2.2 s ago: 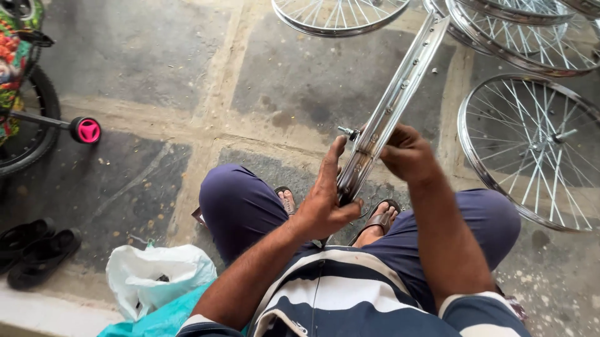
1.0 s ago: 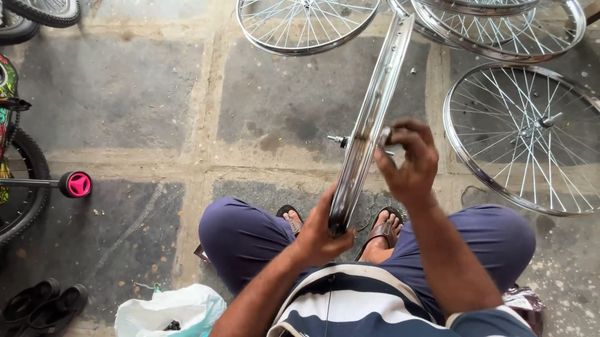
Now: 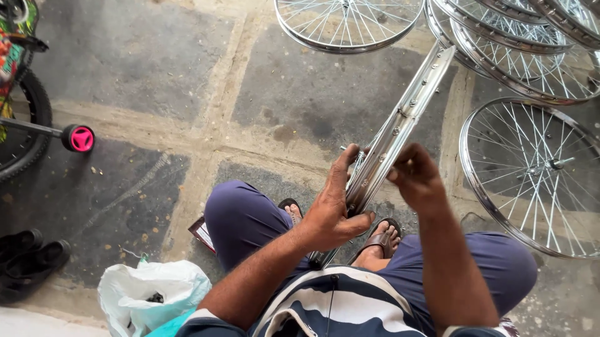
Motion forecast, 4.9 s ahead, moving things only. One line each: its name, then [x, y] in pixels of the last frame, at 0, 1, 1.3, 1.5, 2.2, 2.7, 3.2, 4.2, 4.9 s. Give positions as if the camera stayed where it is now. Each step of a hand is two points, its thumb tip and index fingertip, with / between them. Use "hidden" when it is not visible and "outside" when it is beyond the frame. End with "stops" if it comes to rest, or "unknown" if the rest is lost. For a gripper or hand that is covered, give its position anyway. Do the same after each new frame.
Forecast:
chrome spoked bicycle wheel: [392, 139] [394, 138] [397, 138] [398, 138] [400, 133] [404, 137] [404, 128] [398, 133] [396, 131]
small metal spoke wrench: hidden [396, 172] [400, 171] [400, 171] [402, 169] [405, 167] [407, 166] hidden [393, 174]
left hand: [368, 216]/[347, 145] [365, 217]/[349, 148] [365, 217]/[349, 146] [368, 218]/[351, 148] [373, 216]/[350, 145] [378, 220]/[356, 150] [359, 223]/[361, 158] [375, 219]/[351, 151] [373, 218]/[345, 150]
right hand: [391, 171]/[400, 144] [407, 169]/[404, 144] [380, 163]/[396, 141] [366, 169]/[361, 152] [376, 155]/[391, 162] [398, 178]/[387, 152] [393, 170]/[410, 151] [380, 173]/[394, 155] [375, 170]/[384, 165]

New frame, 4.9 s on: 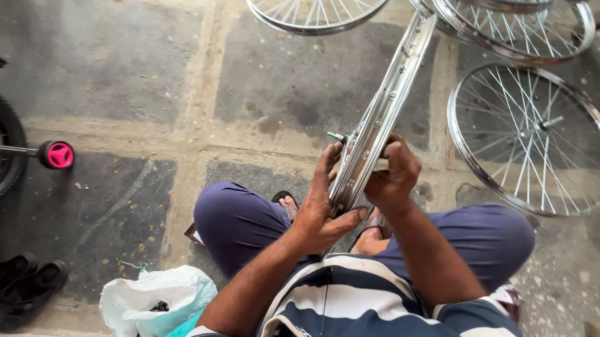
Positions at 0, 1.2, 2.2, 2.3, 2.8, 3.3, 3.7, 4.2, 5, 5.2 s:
chrome spoked bicycle wheel: [379, 122] [375, 128] [375, 129] [375, 127] [375, 126] [384, 123] [389, 127] [392, 128] [402, 136] [393, 139]
small metal spoke wrench: [381, 165] hidden hidden hidden [382, 160] [389, 161] [395, 162] [400, 158] [403, 164] hidden
left hand: [363, 213]/[328, 145] [360, 215]/[325, 150] [362, 206]/[336, 138] [360, 207]/[333, 141] [364, 209]/[333, 145] [369, 207]/[339, 142] [372, 212]/[342, 146] [373, 212]/[345, 144] [385, 217]/[374, 143] [388, 208]/[384, 137]
right hand: [362, 162]/[371, 157] [366, 167]/[358, 146] [386, 145]/[379, 128] [379, 149]/[371, 131] [382, 161]/[383, 146] [386, 159]/[374, 141] [393, 163]/[399, 144] [374, 154]/[382, 134] [384, 160]/[396, 150] [442, 162]/[451, 152]

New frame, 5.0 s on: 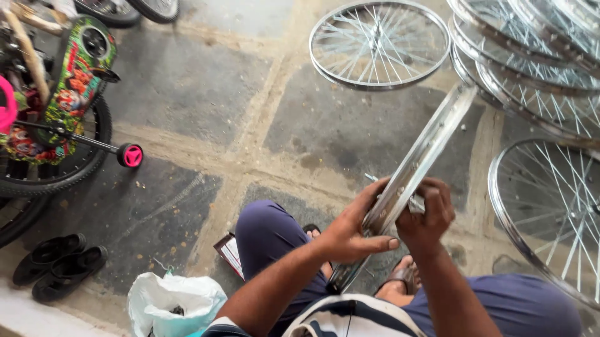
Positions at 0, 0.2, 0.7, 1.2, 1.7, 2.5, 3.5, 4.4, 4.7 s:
chrome spoked bicycle wheel: [412, 173] [406, 177] [397, 193] [397, 195] [392, 193] [394, 186] [389, 186] [392, 172] [390, 170]
small metal spoke wrench: [416, 203] hidden hidden hidden hidden hidden [404, 203] [406, 168] [387, 188]
left hand: [394, 244]/[388, 178] [397, 237]/[398, 176] [370, 202]/[387, 195] [384, 197]/[399, 209] [360, 184]/[401, 204] [379, 203]/[394, 204] [378, 195]/[393, 193] [369, 223]/[373, 183] [375, 222]/[370, 168]
right hand: [398, 199]/[410, 189] [448, 199]/[455, 190] [491, 231]/[500, 219] [394, 234]/[397, 212] [383, 228]/[381, 199] [386, 222]/[388, 204] [381, 208]/[377, 180] [401, 178]/[408, 167] [377, 200]/[374, 189]

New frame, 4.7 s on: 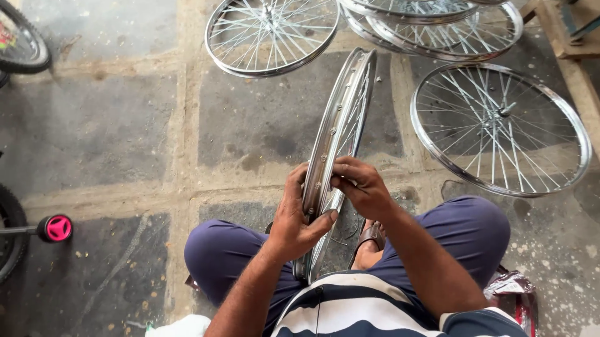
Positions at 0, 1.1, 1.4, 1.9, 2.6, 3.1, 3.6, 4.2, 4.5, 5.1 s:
chrome spoked bicycle wheel: [332, 154] [340, 160] [340, 147] [344, 144] [351, 148] [352, 147] [347, 147] [336, 153] stops
small metal spoke wrench: [339, 168] [350, 200] [351, 194] hidden hidden hidden [355, 189] [356, 181] hidden hidden
left hand: [334, 213]/[312, 160] [343, 241]/[303, 176] [346, 237]/[301, 169] [338, 232]/[296, 167] [346, 240]/[306, 172] [344, 238]/[306, 174] [341, 231]/[303, 169] [340, 220]/[315, 164] [345, 223]/[302, 163] [351, 229]/[300, 169]
right hand: [334, 184]/[326, 174] [352, 195]/[341, 177] [333, 184]/[336, 163] [335, 200]/[326, 183] [350, 204]/[333, 186] [324, 193]/[324, 172] [340, 187]/[345, 176] [350, 188]/[351, 173] [343, 183]/[334, 167] [332, 188]/[337, 163]

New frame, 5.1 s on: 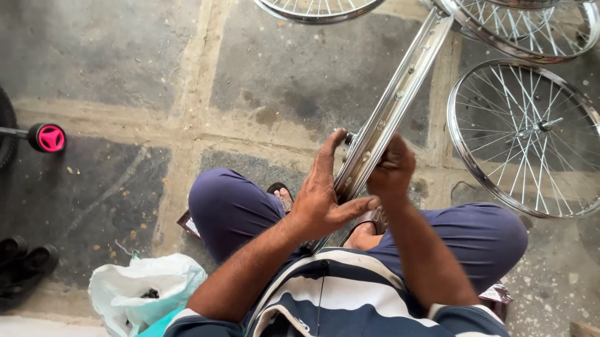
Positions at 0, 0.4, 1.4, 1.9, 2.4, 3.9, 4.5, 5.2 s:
left hand: [375, 206]/[335, 131] [376, 200]/[336, 126] [371, 206]/[333, 133] [373, 201]/[336, 131] [344, 229]/[335, 175] [377, 208]/[340, 134] [381, 207]/[343, 132] [374, 207]/[336, 135]
right hand: [358, 160]/[372, 135] [363, 149]/[366, 125] [350, 150]/[353, 127] [361, 148]/[371, 133] [381, 154]/[380, 140] [373, 171]/[361, 150] [372, 158]/[380, 134] [357, 167]/[374, 146]

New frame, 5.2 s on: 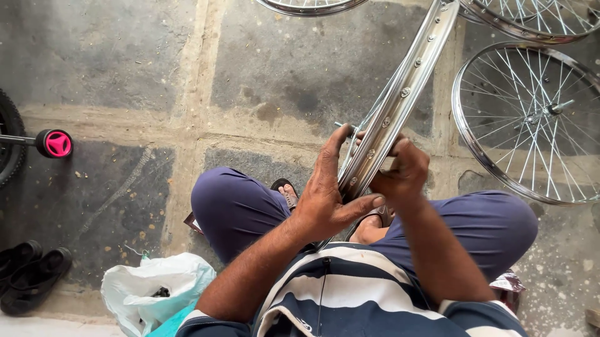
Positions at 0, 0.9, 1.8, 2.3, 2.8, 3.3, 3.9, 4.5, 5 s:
chrome spoked bicycle wheel: [388, 114] [379, 117] [386, 113] [390, 113] [395, 112] [402, 114] [401, 123] [407, 116] [400, 114]
small metal spoke wrench: [387, 163] [389, 146] hidden hidden hidden hidden hidden hidden [400, 152]
left hand: [379, 203]/[341, 128] [365, 187]/[352, 114] [381, 200]/[337, 121] [381, 203]/[339, 123] [386, 203]/[343, 125] [387, 205]/[348, 128] [386, 209]/[352, 129] [391, 212]/[356, 131] [384, 201]/[345, 126]
right hand: [362, 162]/[381, 139] [371, 151]/[376, 133] [367, 143]/[386, 123] [365, 144]/[382, 145] [369, 144]/[376, 130] [377, 154]/[387, 150] [399, 162]/[381, 133] [367, 145]/[374, 122] [378, 147]/[393, 136]

